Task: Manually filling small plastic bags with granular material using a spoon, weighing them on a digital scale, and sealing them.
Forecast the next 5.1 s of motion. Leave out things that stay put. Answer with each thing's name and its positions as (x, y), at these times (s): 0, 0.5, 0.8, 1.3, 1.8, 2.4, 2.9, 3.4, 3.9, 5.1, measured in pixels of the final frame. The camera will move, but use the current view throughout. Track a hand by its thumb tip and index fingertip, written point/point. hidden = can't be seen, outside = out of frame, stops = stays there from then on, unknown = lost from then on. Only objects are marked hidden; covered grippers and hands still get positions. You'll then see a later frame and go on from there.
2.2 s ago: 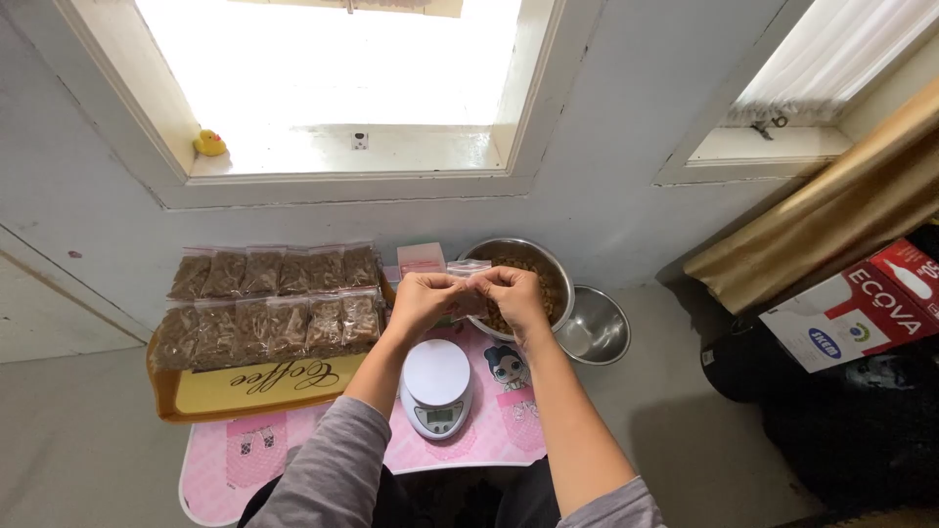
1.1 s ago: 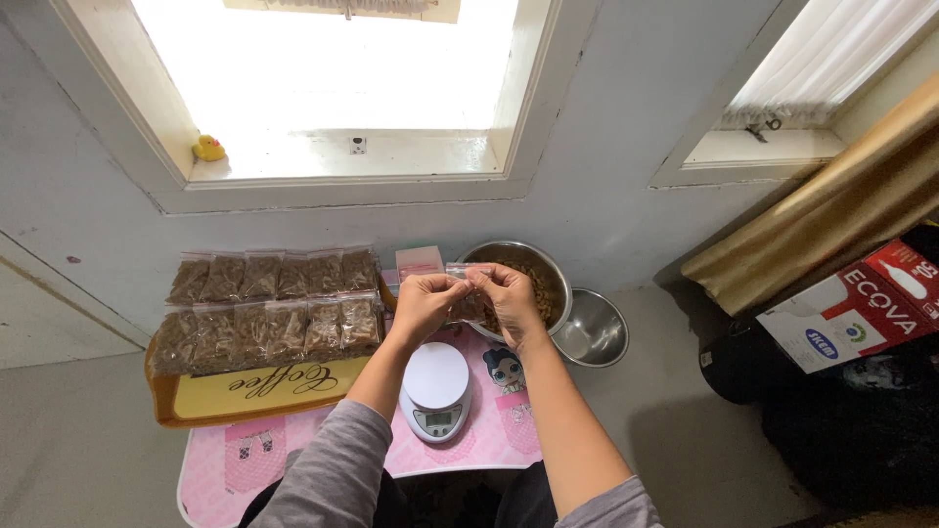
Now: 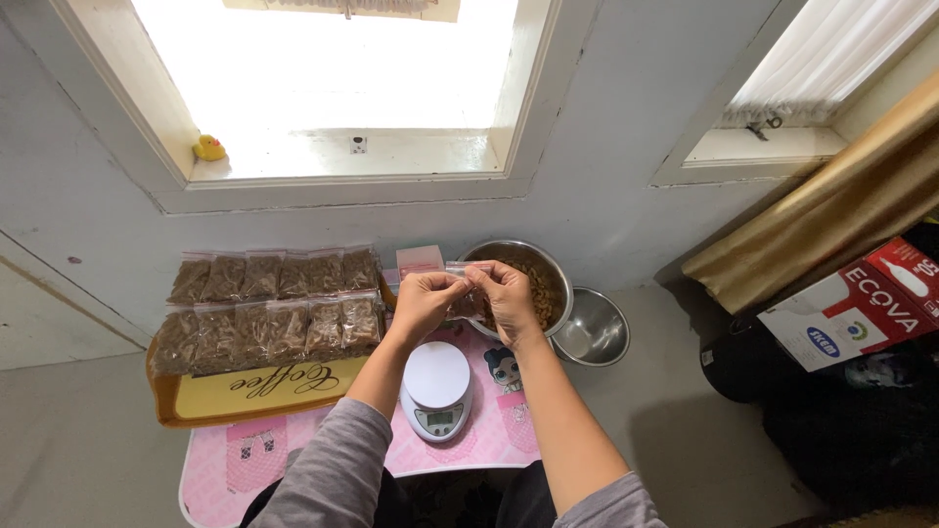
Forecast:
small filled clear zip bag: (465, 292) (464, 291) (464, 291) (463, 291) (467, 295) (469, 299) (469, 301) (470, 303) (455, 296) (440, 376)
left hand: (472, 287)/(475, 289) (472, 286)/(476, 288) (471, 284)/(473, 286) (475, 286)/(475, 288) (476, 292)/(477, 294) (471, 294)/(475, 297) (482, 298)/(484, 302) (477, 304)/(481, 307) (467, 294)/(468, 296) (426, 350)/(412, 324)
right hand: (467, 269)/(464, 265) (463, 267)/(462, 262) (467, 266)/(466, 263) (475, 264)/(471, 264) (463, 275)/(463, 270) (460, 279)/(460, 275) (456, 279)/(458, 277) (451, 285)/(457, 278) (466, 307)/(473, 281) (468, 360)/(471, 350)

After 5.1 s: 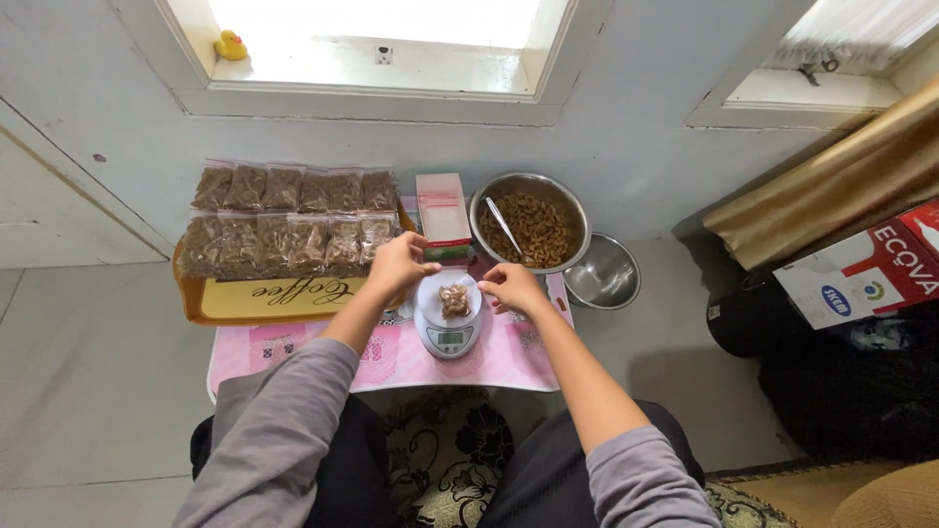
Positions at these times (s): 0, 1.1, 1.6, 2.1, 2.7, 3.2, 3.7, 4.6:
small filled clear zip bag: (453, 299) (453, 289) (450, 279) (449, 294) (451, 295) (450, 294) (457, 235) (464, 197)
left hand: (442, 273)/(429, 248) (456, 303)/(442, 280) (446, 294)/(438, 270) (440, 292)/(433, 269) (436, 285)/(427, 262) (444, 291)/(433, 268) (458, 245)/(454, 230) (472, 196)/(470, 199)
right hand: (482, 286)/(485, 278) (460, 302)/(463, 292) (461, 292)/(463, 280) (464, 294)/(466, 286) (472, 283)/(474, 275) (464, 295)/(465, 290) (452, 255)/(464, 238) (462, 213)/(467, 209)

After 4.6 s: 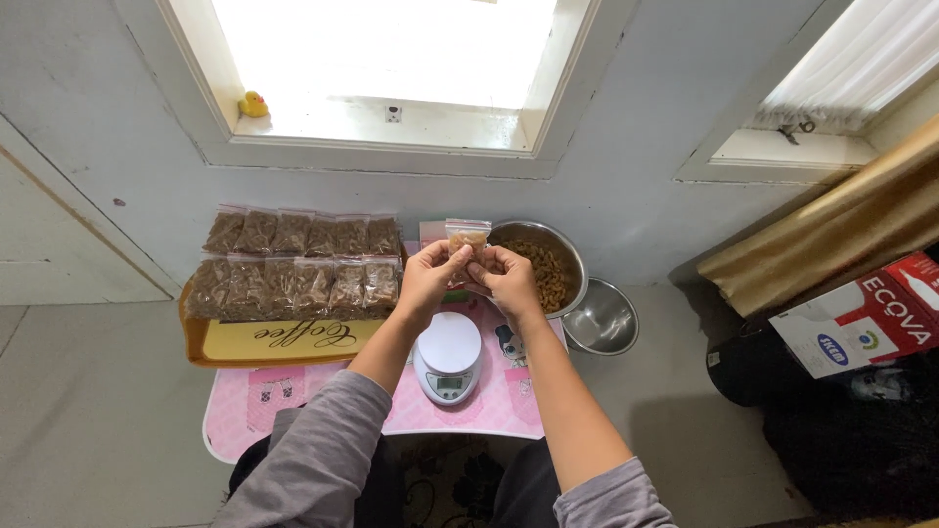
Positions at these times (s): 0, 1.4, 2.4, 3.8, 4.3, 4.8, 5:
small filled clear zip bag: (467, 248) (379, 233) (320, 234) stops
small clear zip bag: hidden hidden hidden hidden (461, 251) (483, 247) (485, 251)
left hand: (474, 247)/(473, 249) (382, 222)/(385, 230) (331, 240)/(322, 227) (445, 253)/(444, 250) (467, 248)/(461, 250) (500, 258)/(493, 258) (503, 254)/(496, 256)
right hand: (464, 262)/(469, 258) (454, 247)/(459, 244) (473, 263)/(476, 257) (534, 279)/(532, 272) (523, 283)/(521, 273) (492, 274)/(489, 263) (498, 263)/(492, 257)

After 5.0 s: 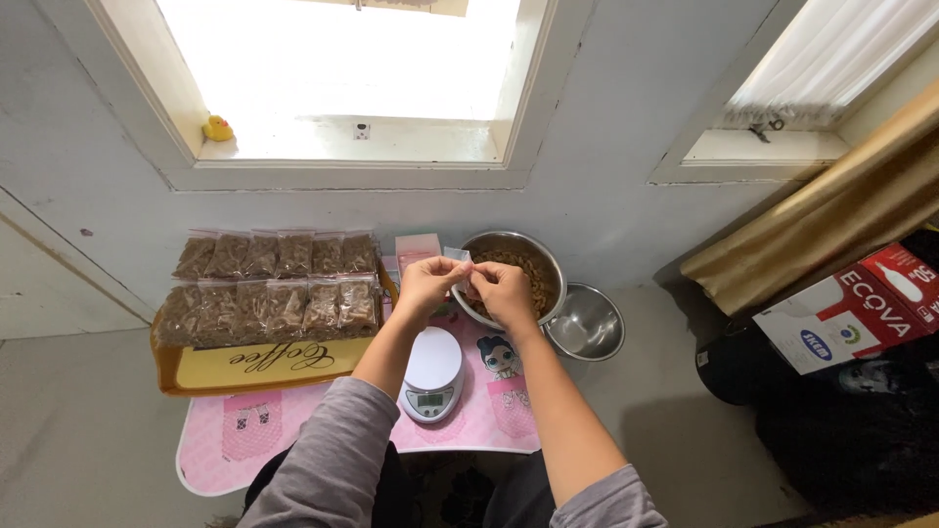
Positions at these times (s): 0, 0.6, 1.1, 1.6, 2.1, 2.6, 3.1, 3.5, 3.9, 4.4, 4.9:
small clear zip bag: (456, 264) (458, 269) (462, 279) (459, 285) (449, 276) stops
metal spoon with white handle: (474, 271) (474, 271) (474, 271) (474, 271) (474, 271) (503, 270) (535, 268) (510, 285) (516, 278) (516, 262) (532, 261)
left hand: (473, 267)/(468, 269) (453, 268)/(454, 264) (463, 279)/(467, 267) (462, 301)/(471, 269) (455, 290)/(452, 260) (454, 295)/(450, 267) (455, 291)/(451, 265) (454, 290)/(450, 265) (459, 294)/(454, 267) stops
right hand: (470, 275)/(463, 270) (471, 278)/(459, 274) (483, 286)/(465, 287) (466, 286)/(466, 287) (486, 289)/(490, 280) (494, 283)/(498, 276) (548, 260)/(548, 264) (515, 279)/(520, 280) (534, 270)/(536, 273) (525, 253)/(529, 253) (544, 252)/(545, 253)

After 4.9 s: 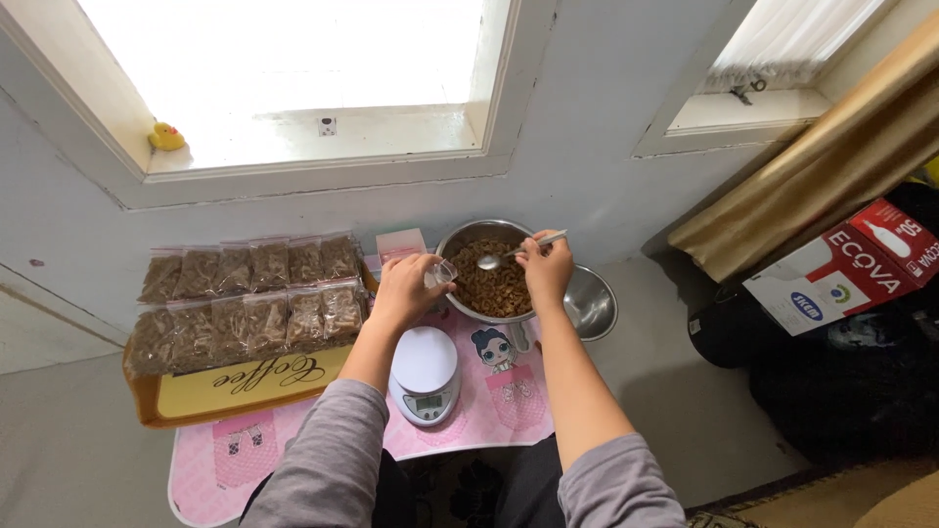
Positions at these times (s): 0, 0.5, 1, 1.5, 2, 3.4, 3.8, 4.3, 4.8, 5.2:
metal spoon with white handle: (521, 249) (504, 274) (506, 266) (501, 254) (496, 253) (500, 273) (507, 260) (499, 254) (493, 251) (516, 261)
right hand: (532, 238)/(533, 239) (503, 268)/(507, 268) (519, 254)/(525, 256) (509, 245)/(515, 244) (505, 242)/(509, 241) (509, 262)/(514, 264) (520, 250)/(525, 251) (507, 243)/(513, 243) (505, 239)/(508, 239) (525, 252)/(527, 251)

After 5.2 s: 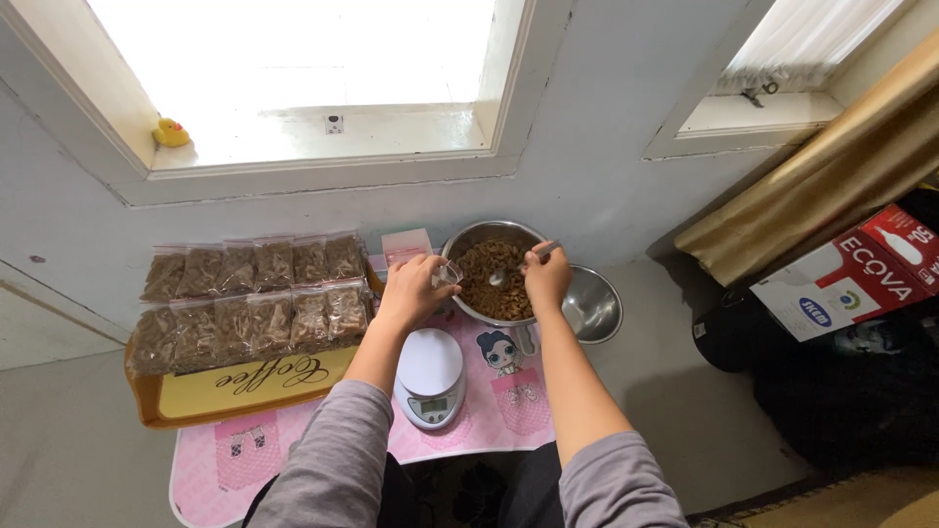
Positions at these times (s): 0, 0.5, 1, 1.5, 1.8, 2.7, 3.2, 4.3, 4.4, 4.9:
metal spoon with white handle: (524, 263) (504, 276) (513, 260) (501, 255) (501, 251) (507, 279) (516, 260) (531, 255) (532, 263) (507, 274)
right hand: (532, 254)/(533, 253) (511, 264)/(515, 266) (526, 248)/(531, 249) (511, 242)/(516, 242) (512, 238)/(517, 238) (509, 269)/(513, 269) (529, 247)/(535, 249) (543, 246)/(544, 246) (542, 254)/(541, 254) (509, 266)/(514, 266)

